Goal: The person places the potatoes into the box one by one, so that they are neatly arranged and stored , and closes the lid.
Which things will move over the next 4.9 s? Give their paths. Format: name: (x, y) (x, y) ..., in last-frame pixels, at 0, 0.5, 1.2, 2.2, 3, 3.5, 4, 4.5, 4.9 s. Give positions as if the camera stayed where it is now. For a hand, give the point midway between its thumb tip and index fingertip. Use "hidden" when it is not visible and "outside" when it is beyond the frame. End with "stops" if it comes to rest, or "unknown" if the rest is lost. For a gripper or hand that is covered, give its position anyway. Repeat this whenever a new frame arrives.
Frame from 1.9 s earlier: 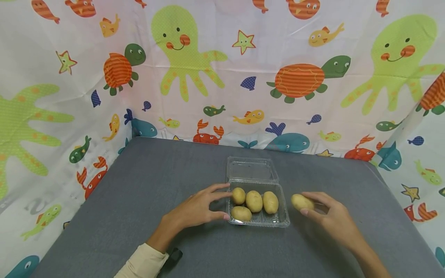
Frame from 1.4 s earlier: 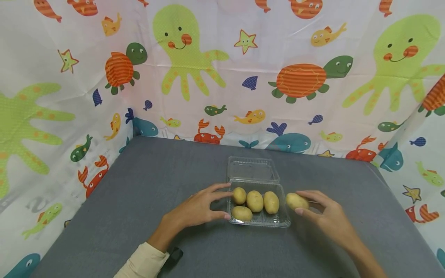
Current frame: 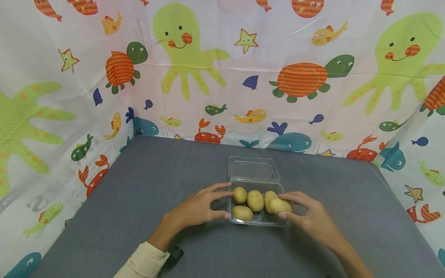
yellow potato: (280, 206) (276, 209) (272, 213) (270, 214) stops
right hand: (278, 203) (275, 207) (271, 211) (269, 212) (269, 212) (269, 211) (269, 211) (273, 207) (274, 203)

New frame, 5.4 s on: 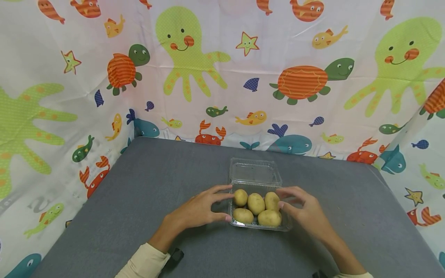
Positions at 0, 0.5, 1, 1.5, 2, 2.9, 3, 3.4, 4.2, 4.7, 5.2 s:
right hand: (278, 196) (278, 189) (276, 181) (276, 174) (278, 173) (280, 178) (280, 178) (279, 179) (284, 175) (290, 170) (293, 171)

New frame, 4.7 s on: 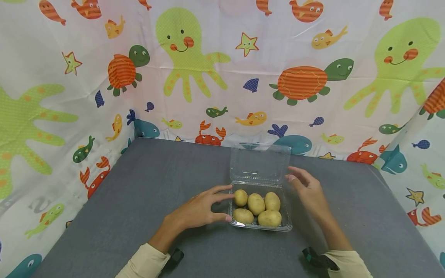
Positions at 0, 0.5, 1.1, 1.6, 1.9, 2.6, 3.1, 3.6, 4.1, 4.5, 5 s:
clear plastic box with hinged lid: (259, 192) (260, 193) (261, 199) (260, 203) stops
right hand: (289, 170) (293, 171) (297, 175) (295, 183) (292, 188) (289, 196) (288, 198) (288, 199) (285, 200) stops

